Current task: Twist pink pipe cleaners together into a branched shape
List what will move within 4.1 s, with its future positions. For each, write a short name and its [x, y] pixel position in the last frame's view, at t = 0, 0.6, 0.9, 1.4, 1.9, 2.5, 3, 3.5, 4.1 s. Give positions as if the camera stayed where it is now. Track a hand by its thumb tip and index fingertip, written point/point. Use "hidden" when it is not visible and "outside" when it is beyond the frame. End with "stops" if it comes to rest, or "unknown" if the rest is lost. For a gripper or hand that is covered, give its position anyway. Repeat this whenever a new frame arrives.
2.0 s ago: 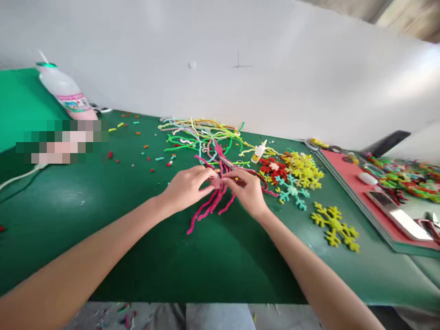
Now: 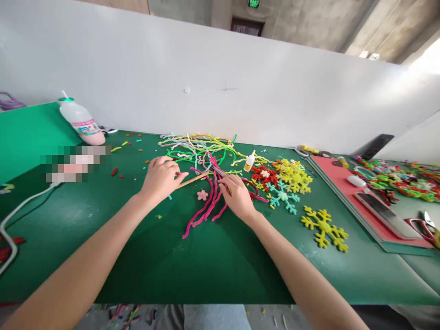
bunch of pink pipe cleaners: [208, 204] [203, 216] [208, 217] [212, 214] [211, 214] [211, 214] [216, 212] [212, 209] [212, 209]
wooden stick: [192, 181] [201, 182] [199, 182] [196, 182] [150, 174] [157, 176] [163, 179] stops
small pale pink flower: [202, 195] hidden hidden hidden hidden hidden hidden [218, 190] [204, 188]
small pipe cleaner scraps: [169, 173] [169, 173] [169, 172] [167, 170] [141, 171] [132, 172] [122, 172] stops
left hand: [188, 173]/[181, 179] [194, 188]/[193, 189] [169, 183]/[164, 184] [196, 191]/[193, 192] [149, 184]/[143, 189] [139, 174]/[135, 174] [205, 196]/[203, 190] [207, 198]/[205, 191] [205, 188]/[208, 190]
right hand: [222, 183]/[216, 183] [203, 204]/[201, 197] [205, 199]/[204, 193] [212, 193]/[216, 189] [212, 194]/[215, 191] [213, 195]/[216, 191] [218, 189]/[214, 178] [215, 201]/[200, 191] [206, 208]/[198, 191]

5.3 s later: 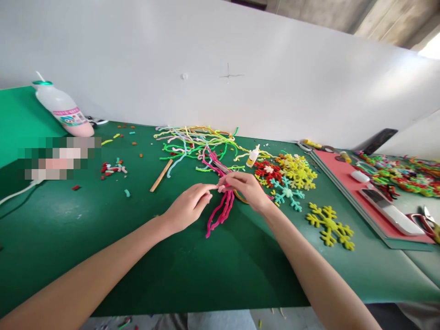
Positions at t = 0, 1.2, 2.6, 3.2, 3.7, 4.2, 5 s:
single pink pipe cleaner: [228, 191] [231, 174] [232, 194] [222, 191] [229, 191] [224, 186] [224, 189]
left hand: [210, 195]/[219, 190] [215, 198]/[222, 196] [221, 234]/[232, 231] [194, 174]/[202, 203] [221, 223]/[213, 236] [194, 172]/[190, 192] [192, 174]/[186, 192]
right hand: [228, 179]/[220, 183] [248, 170]/[249, 169] [243, 174]/[249, 181] [246, 168]/[254, 177] [248, 171]/[257, 179] [257, 162]/[262, 180] [259, 159]/[264, 178]

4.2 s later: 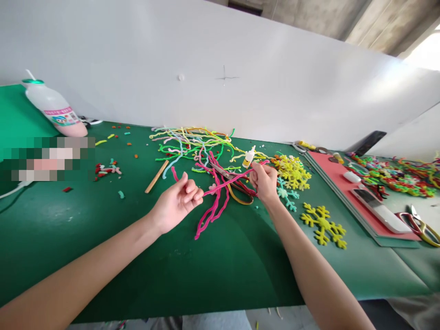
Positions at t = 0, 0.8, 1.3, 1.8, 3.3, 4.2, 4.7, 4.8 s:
single pink pipe cleaner: [220, 187] [220, 190] [224, 187] [207, 189] [211, 187] [207, 191] [217, 203] [226, 210]
left hand: [189, 173]/[186, 194] [188, 175]/[181, 193] [209, 203]/[199, 215] [183, 168]/[186, 185] [204, 193]/[212, 186] [206, 188]/[203, 194] [202, 200]/[192, 205] [201, 201]/[190, 210]
right hand: [253, 163]/[258, 181] [255, 160]/[259, 179] [251, 175]/[252, 183] [213, 193]/[209, 184] [217, 187]/[214, 190] [214, 192]/[210, 194] [209, 204]/[212, 212] [210, 207]/[213, 217]

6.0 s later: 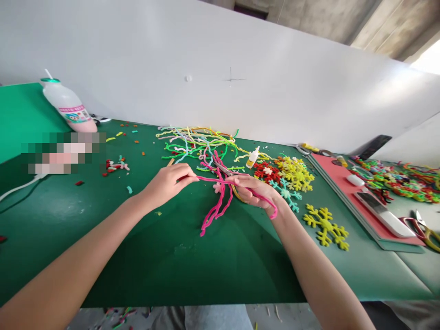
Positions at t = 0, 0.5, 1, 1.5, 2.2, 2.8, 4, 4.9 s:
single pink pipe cleaner: [232, 183] [230, 180] [242, 178] [235, 179] [234, 181] [237, 180] [198, 188] [193, 195]
left hand: [198, 178]/[193, 182] [207, 200]/[204, 210] [208, 196]/[209, 200] [201, 198]/[198, 210] [207, 196]/[204, 208] [206, 197]/[202, 207] [210, 191]/[211, 179] [207, 195]/[205, 202]
right hand: [234, 180]/[228, 183] [244, 165]/[242, 176] [256, 168]/[263, 179] [254, 165]/[258, 179] [261, 162]/[267, 176] [270, 157]/[271, 173] [228, 170]/[225, 191] [216, 198]/[211, 198]

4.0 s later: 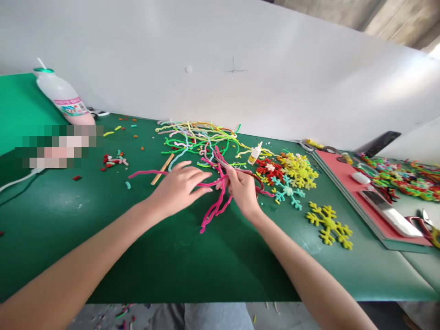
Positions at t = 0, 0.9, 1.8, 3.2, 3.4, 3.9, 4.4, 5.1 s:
single pink pipe cleaner: [198, 184] [192, 191] [169, 175] [193, 195] [171, 172] [192, 187] [207, 188] [170, 173]
left hand: [210, 188]/[211, 176] [207, 191]/[205, 198] [204, 192]/[203, 196] [202, 193]/[197, 201] [204, 193]/[199, 199] [204, 189]/[200, 196] [200, 187]/[199, 194] [204, 191]/[201, 196]
right hand: [229, 166]/[225, 187] [216, 194]/[211, 195] [213, 195]/[215, 202] [211, 195]/[213, 201] [210, 195]/[214, 201] [215, 192]/[213, 191] [212, 189]/[216, 199] [214, 195]/[213, 202]

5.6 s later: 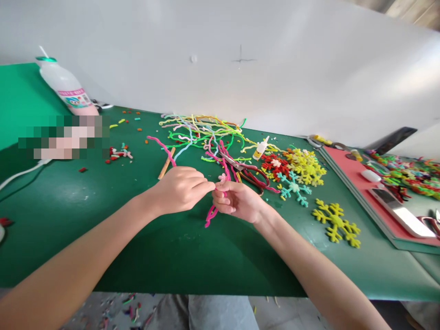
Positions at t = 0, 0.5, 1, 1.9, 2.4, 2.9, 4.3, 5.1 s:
single pink pipe cleaner: [175, 165] [196, 186] [210, 186] [206, 174] [237, 162] [237, 165] [217, 154] [217, 177]
left hand: [208, 185]/[208, 192] [208, 184]/[203, 189] [206, 184]/[202, 189] [209, 178]/[204, 183] [202, 173]/[202, 180] [200, 177]/[201, 182] [166, 136]/[168, 137] [180, 141]/[176, 144]
right hand: [217, 189]/[226, 195] [221, 186]/[221, 192] [221, 191]/[221, 196] [254, 158]/[253, 172] [285, 145]/[287, 139] [286, 153]/[287, 141] [272, 161]/[277, 152] [258, 160]/[257, 157]

